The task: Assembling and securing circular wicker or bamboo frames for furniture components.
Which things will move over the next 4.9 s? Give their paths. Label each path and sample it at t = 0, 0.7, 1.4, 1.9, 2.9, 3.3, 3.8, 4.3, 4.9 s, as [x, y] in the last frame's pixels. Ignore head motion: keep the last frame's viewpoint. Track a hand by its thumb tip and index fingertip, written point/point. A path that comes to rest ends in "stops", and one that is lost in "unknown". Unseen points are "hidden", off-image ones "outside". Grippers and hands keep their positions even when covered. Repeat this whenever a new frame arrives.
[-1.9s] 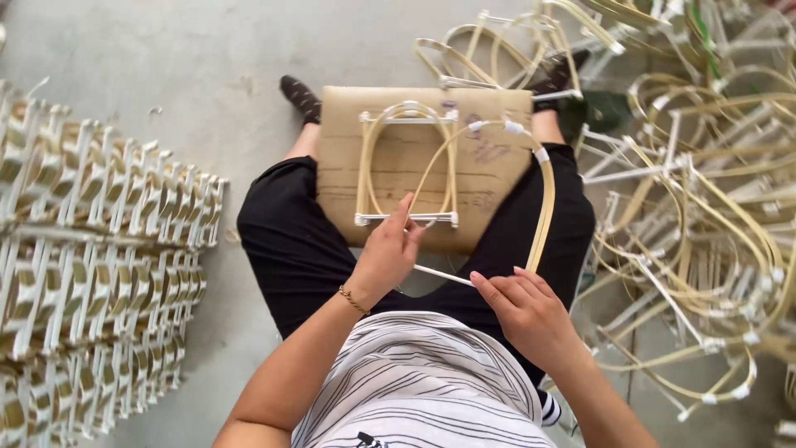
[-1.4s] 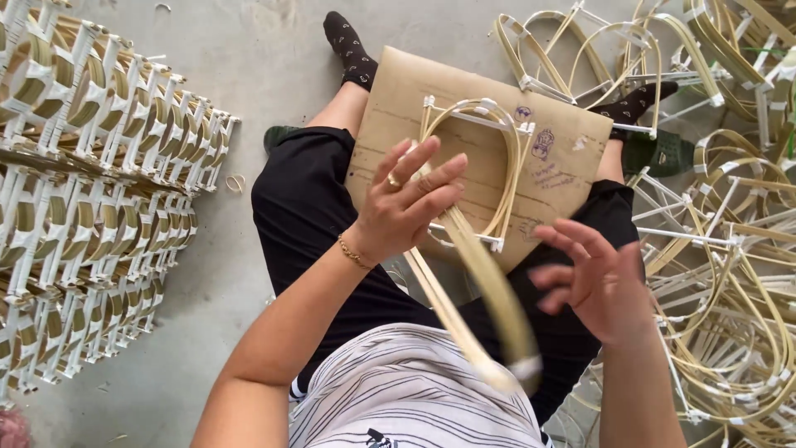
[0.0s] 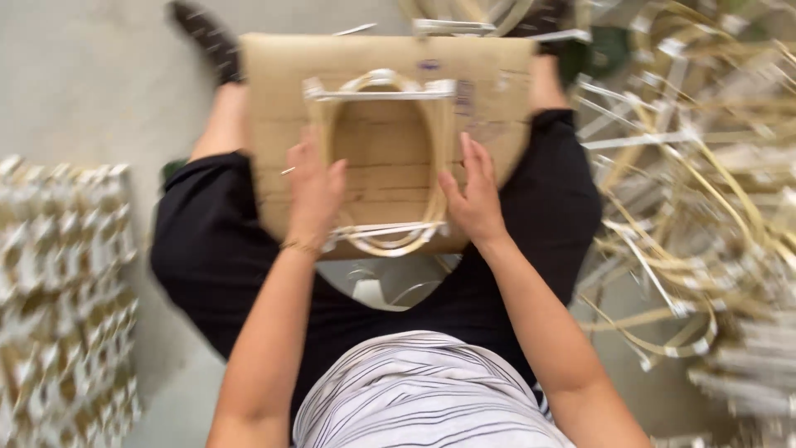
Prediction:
stack of arched bamboo frames: [379, 162] [412, 167] [412, 167] [395, 163] [405, 161] [405, 161] [405, 161] [408, 149] [413, 147]
arched bamboo frame with white crossbar: [379, 164] [412, 168] [412, 168] hidden hidden hidden hidden hidden hidden
arched bamboo frame with white crossbar: hidden [670, 152] [461, 167] [397, 159] [402, 160] [402, 160] hidden hidden hidden
arched bamboo frame with white crossbar: hidden hidden hidden hidden [642, 157] [502, 190] [425, 173] [412, 150] [400, 146]
left hand: [340, 164]/[309, 124] [370, 196]/[364, 175] [380, 198]/[374, 163] [342, 195]/[325, 162] [352, 216]/[347, 202] [442, 207]/[426, 161] [336, 148]/[305, 100] [341, 128]/[318, 92] [332, 140]/[299, 107]
right hand: [451, 172]/[472, 133] [674, 204]/[694, 196] [512, 248]/[556, 189] [453, 206]/[470, 167] [660, 196]/[660, 198] [484, 308]/[475, 288] [466, 217]/[507, 154] [457, 175]/[482, 121] [640, 177]/[660, 163]

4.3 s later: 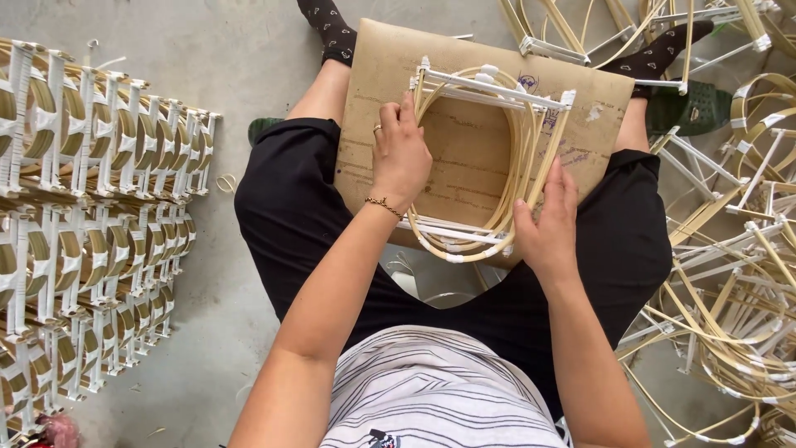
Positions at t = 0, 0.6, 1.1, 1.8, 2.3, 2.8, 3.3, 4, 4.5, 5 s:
stack of arched bamboo frames: [479, 165] [487, 165] [487, 165] [487, 165] [487, 165] [490, 159] [528, 174] [528, 174] [528, 174] [495, 153]
arched bamboo frame with white crossbar: hidden hidden [772, 292] outside [544, 169] [491, 155] [498, 157] [498, 157] hidden hidden
arched bamboo frame with white crossbar: hidden hidden hidden hidden hidden hidden outside [749, 279] [644, 199] [508, 145]
left hand: [418, 131]/[405, 93] [411, 142]/[389, 104] [419, 174]/[408, 154] [617, 338]/[631, 250] [441, 187]/[423, 141] [412, 174]/[405, 138] [406, 179]/[389, 145] [397, 190]/[389, 169] [513, 194]/[494, 137] [422, 152]/[407, 102]
right hand: [520, 201]/[559, 155] [708, 248]/[734, 237] [725, 303]/[773, 333] outside [592, 240]/[633, 192] [530, 217]/[553, 179] [781, 260]/[774, 254] outside [645, 298]/[641, 255] [529, 220]/[565, 176]

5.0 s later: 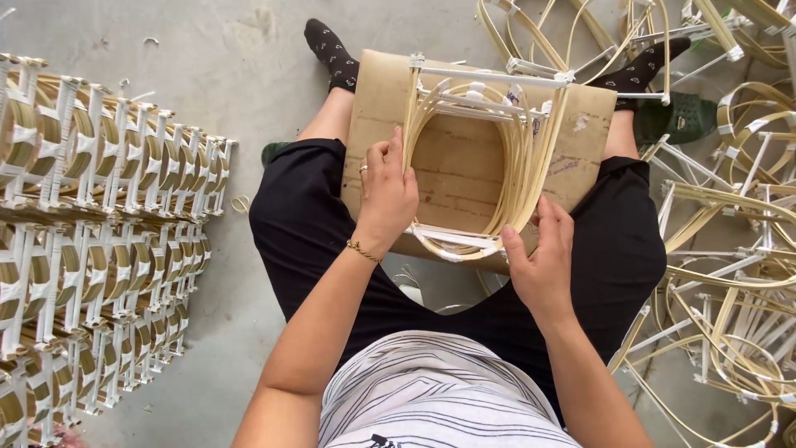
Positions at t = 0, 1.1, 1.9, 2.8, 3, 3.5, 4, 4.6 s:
stack of arched bamboo frames: [470, 171] [472, 182] [472, 182] [472, 182] [472, 182] [472, 182] [483, 192] [473, 216]
arched bamboo frame with white crossbar: hidden [694, 307] outside outside [783, 195] [636, 196] [484, 190] [476, 202]
arched bamboo frame with white crossbar: hidden [699, 312] outside outside outside outside [644, 225] [563, 264]
left hand: [410, 173]/[395, 130] [345, 177]/[328, 155] [709, 396]/[699, 340] [508, 225]/[513, 236] [476, 208]/[480, 233] [442, 217]/[458, 221] [405, 223]/[399, 180] [383, 210]/[416, 166]
right hand: [506, 232]/[537, 192] [696, 292]/[690, 293] outside outside outside [658, 343]/[693, 265] [539, 265]/[557, 219] [552, 335]/[526, 305]

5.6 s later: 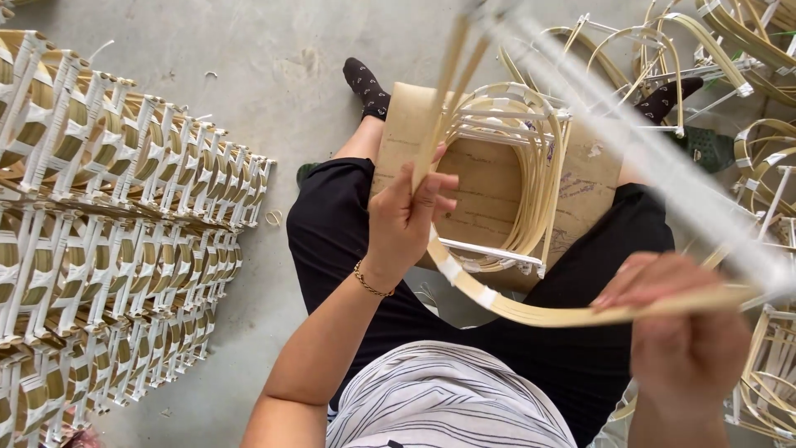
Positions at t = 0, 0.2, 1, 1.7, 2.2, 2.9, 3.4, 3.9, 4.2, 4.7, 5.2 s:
stack of arched bamboo frames: [495, 180] [495, 180] [476, 169] [511, 181] stops
arched bamboo frame with white crossbar: [572, 199] [568, 145] [482, 169] [523, 180] stops
thin white tying strip: hidden hidden hidden [576, 344] [574, 335] [558, 175] [508, 190] [509, 210] [527, 207] [564, 206] [581, 201]
left hand: [433, 176]/[438, 146] [433, 167]/[415, 119] [412, 203]/[400, 153] [323, 182]/[319, 161] [334, 179]/[331, 164] [489, 204]/[491, 206] [497, 208]/[504, 214] [471, 231]/[471, 228] [489, 227]/[487, 221] [499, 199]/[495, 203] [502, 189]/[498, 195]
right hand: [656, 312]/[636, 293] [601, 233]/[659, 175] [521, 222]/[563, 173] [583, 356]/[581, 351] [578, 354]/[579, 358] [569, 192]/[568, 193] [529, 199]/[524, 199] [542, 203]/[539, 204] [558, 202]/[558, 202] [635, 209]/[621, 200] [693, 197]/[683, 187]

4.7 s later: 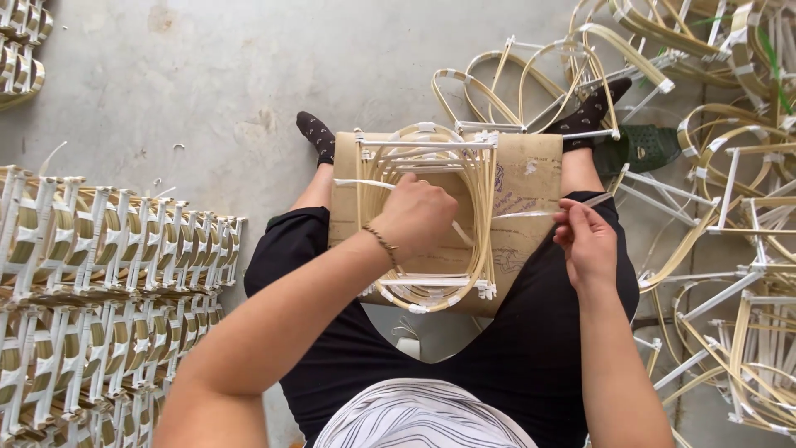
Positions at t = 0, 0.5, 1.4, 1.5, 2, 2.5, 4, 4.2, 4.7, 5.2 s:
stack of arched bamboo frames: [427, 218] [427, 218] [418, 208] [414, 209] [404, 214] stops
arched bamboo frame with white crossbar: [425, 221] [425, 221] [421, 210] [418, 211] [400, 215] stops
thin white tying strip: [504, 218] [508, 212] [466, 212] [464, 210] [468, 212] [485, 202] [500, 196] [495, 214] [495, 223] [485, 207]
left hand: [433, 223]/[432, 227] [429, 214]/[429, 219] [364, 171]/[348, 140] [361, 171]/[345, 140] [469, 216]/[475, 212] [437, 182]/[443, 192] [476, 197]/[482, 188] [471, 203]/[484, 192] [480, 220]/[478, 215] [474, 209]/[471, 203]
right hand: [575, 208]/[562, 202] [612, 191]/[601, 183] [479, 203]/[475, 200] [478, 203]/[475, 200] [469, 217]/[462, 211] [522, 215]/[521, 211] [505, 215]/[500, 211] [499, 222]/[496, 215] [494, 230]/[491, 221] [488, 210]/[489, 198]

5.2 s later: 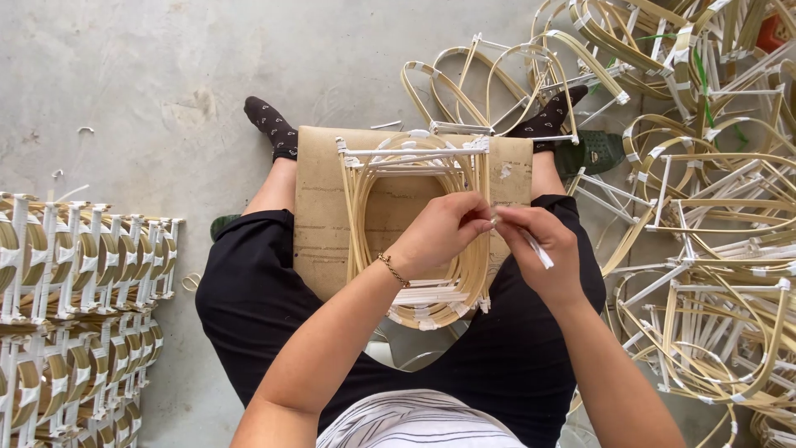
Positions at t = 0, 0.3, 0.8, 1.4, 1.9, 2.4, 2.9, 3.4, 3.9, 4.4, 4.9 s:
stack of arched bamboo frames: [415, 228] [415, 228] [415, 228] [415, 228] [455, 219] [469, 218] [411, 254] stops
arched bamboo frame with white crossbar: [415, 233] [415, 233] [415, 233] [415, 233] [476, 220] [507, 200] [385, 285] stops
thin white tying strip: hidden hidden [564, 357] [657, 237] [382, 226] [362, 202] [356, 247] [360, 263] [355, 259] [376, 242] [377, 237]
left hand: [490, 225]/[486, 218] [478, 219]/[475, 214] [478, 220]/[476, 212] [298, 256]/[307, 262] [372, 226]/[381, 242] [357, 218]/[367, 227] [334, 254]/[324, 243] [357, 270]/[357, 261] [365, 285]/[326, 232] [368, 260]/[367, 249] [325, 239]/[323, 237]
right hand: [502, 225]/[503, 213] [541, 249]/[539, 229] [569, 377]/[570, 371] [664, 257]/[650, 266] [424, 226]/[425, 224] [421, 219]/[422, 225] [420, 222]/[406, 222] [389, 255]/[379, 252] [380, 237]/[365, 240] [373, 254]/[370, 245] [402, 237]/[397, 232]

